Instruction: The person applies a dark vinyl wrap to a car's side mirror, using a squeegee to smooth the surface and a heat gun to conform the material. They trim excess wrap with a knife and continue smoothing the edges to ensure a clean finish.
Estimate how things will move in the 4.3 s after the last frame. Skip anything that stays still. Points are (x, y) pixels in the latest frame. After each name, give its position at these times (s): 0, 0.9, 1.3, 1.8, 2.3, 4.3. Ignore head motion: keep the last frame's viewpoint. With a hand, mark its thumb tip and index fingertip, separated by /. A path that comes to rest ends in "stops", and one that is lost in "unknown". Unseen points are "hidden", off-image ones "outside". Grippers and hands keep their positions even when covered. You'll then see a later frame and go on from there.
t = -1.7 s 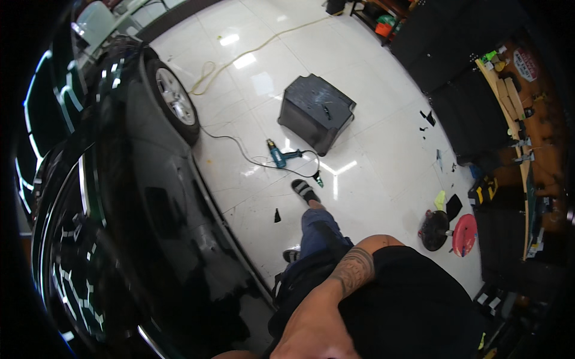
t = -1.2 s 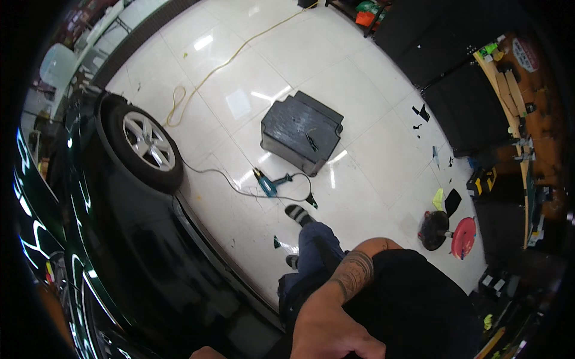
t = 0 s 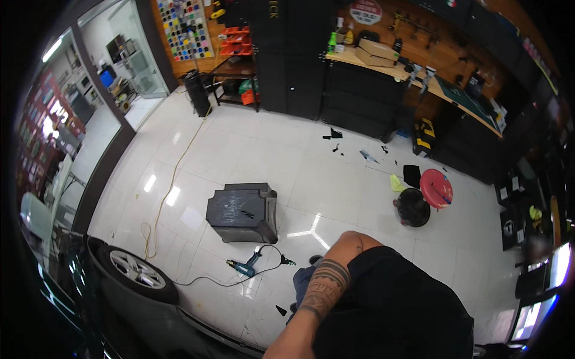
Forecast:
left hand: (321, 270)/(326, 260) (337, 201)/(334, 178) outside/(280, 315) (164, 251)/(161, 232) (228, 271)/(230, 270) unknown
right hand: outside (318, 239)/(314, 231) (301, 241)/(301, 231) (274, 238)/(275, 233) (262, 256)/(261, 254) unknown

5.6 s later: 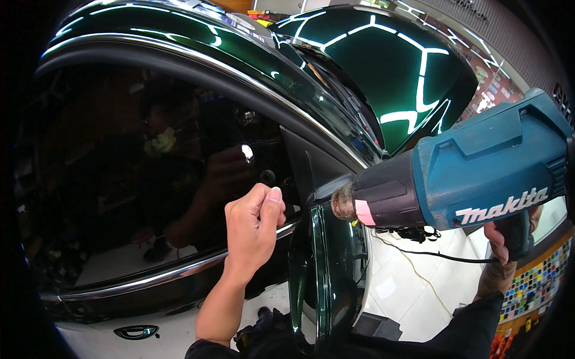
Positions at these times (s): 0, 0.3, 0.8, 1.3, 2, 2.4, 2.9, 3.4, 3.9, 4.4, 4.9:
teal Makita heat gun: (476, 180) (478, 190) (436, 202) (437, 226) (442, 239) (443, 232) (437, 198) (408, 150) (401, 145) (416, 113) (423, 113)
left hand: (277, 191)/(283, 208) (323, 205)/(314, 238) (294, 220)/(298, 240) (269, 321)/(270, 313) (342, 284)/(355, 262) (340, 240)/(350, 205) (347, 229)/(343, 180) (355, 226)/(341, 179) (354, 216)/(337, 194) (355, 210)/(340, 196) (358, 214)/(336, 197)
right hand: (535, 222)/(496, 249) (531, 231)/(493, 255) (458, 219)/(435, 214) (434, 236)/(406, 238) (428, 255)/(397, 257) (429, 250)/(400, 250) (432, 205)/(411, 211) (431, 158)/(416, 171) (425, 146)/(407, 163) (447, 142)/(430, 133) (445, 145)/(430, 131)

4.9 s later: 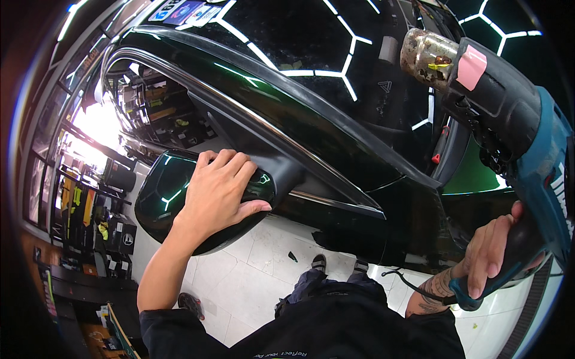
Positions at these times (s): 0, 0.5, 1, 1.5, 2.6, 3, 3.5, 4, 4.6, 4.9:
teal Makita heat gun: (530, 148) (547, 165) (533, 179) (425, 315) (228, 317) (203, 285) (191, 280) (206, 235) (209, 220) (211, 221)
left hand: (268, 208)/(248, 168) (269, 212)/(264, 186) (237, 184)/(229, 166) (228, 204)/(227, 165) (186, 211)/(208, 211) (198, 193)/(213, 197) (213, 198)/(225, 204) (245, 178)/(261, 184) (256, 185)/(274, 195) (259, 187)/(275, 196)
right hand: (525, 256)/(508, 192) (533, 259)/(526, 203) (509, 243)/(500, 198) (383, 337)/(395, 307) (208, 325)/(218, 314) (191, 295)/(201, 292) (180, 289)/(190, 283) (191, 249)/(201, 242) (193, 229)/(202, 225) (194, 228)/(204, 226)

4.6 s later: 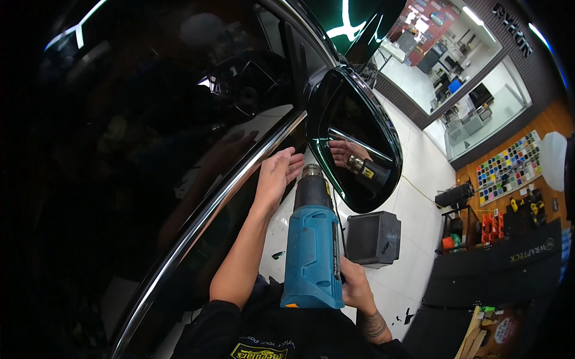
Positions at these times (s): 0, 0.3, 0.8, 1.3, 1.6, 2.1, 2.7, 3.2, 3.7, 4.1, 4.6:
teal Makita heat gun: (314, 244) (316, 237) (313, 235) (325, 264) (328, 263) (334, 263) (367, 226) (360, 229) (347, 246) (340, 255) (346, 253)
left hand: (286, 149)/(293, 149) (291, 147)/(297, 147) (286, 143)/(292, 144) (312, 140)/(314, 152) (312, 141)/(315, 151) (274, 165)/(304, 163) (299, 152)/(317, 156) (299, 144)/(304, 146) (314, 141)/(315, 150) (319, 143)/(309, 151) (324, 182)/(326, 167)
right hand: (320, 285)/(326, 251) (321, 280)/(328, 245) (321, 277)/(325, 241) (339, 299)/(341, 267) (344, 298)/(343, 267) (345, 295)/(345, 267) (366, 279)/(371, 250) (362, 275)/(368, 237) (359, 284)/(357, 251) (348, 287)/(351, 260) (350, 281)/(355, 262)

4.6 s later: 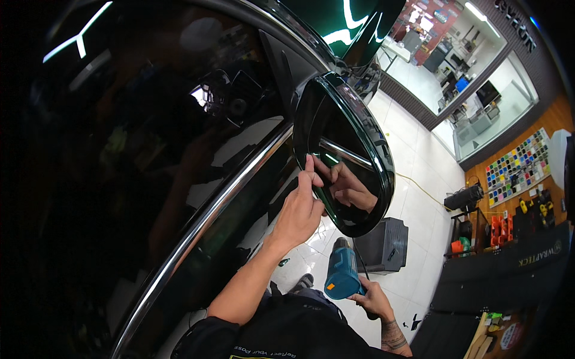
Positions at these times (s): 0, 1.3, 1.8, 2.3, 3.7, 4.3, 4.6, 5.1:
teal Makita heat gun: (342, 271) (343, 272) (343, 273) (378, 247) (394, 252) stops
slim utility knife: hidden hidden hidden hidden hidden (410, 320) (274, 257) (309, 196)
left hand: (313, 201)/(314, 186) (307, 157)/(306, 160) (291, 181)/(299, 136) (260, 225)/(253, 219) (324, 107)/(352, 71) (320, 121)/(337, 78) (322, 116)/(340, 75) (325, 130)/(344, 81)
right hand: (346, 299)/(353, 278) (344, 298)/(350, 278) (343, 295)/(346, 282) (369, 265)/(375, 258) outside/(368, 358) (394, 313)/(396, 304) (280, 275)/(275, 262) (313, 219)/(319, 219)

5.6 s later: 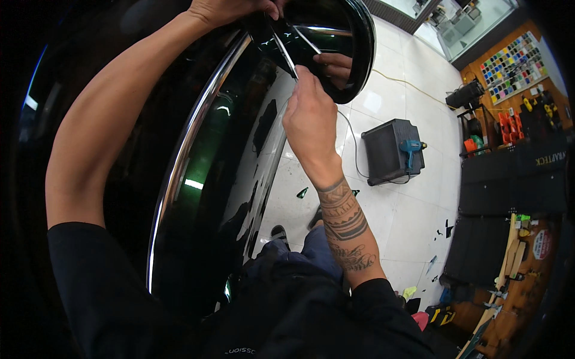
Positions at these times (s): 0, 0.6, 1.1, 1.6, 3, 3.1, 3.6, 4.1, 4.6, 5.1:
right hand: (296, 92)/(301, 69) (291, 82)/(295, 65) (291, 79)/(294, 63) (293, 78)/(295, 63) (292, 83)/(297, 64) (292, 84)/(297, 65) (293, 85)/(298, 66) (300, 73)/(301, 61) (300, 76)/(305, 60) (300, 79)/(301, 69)

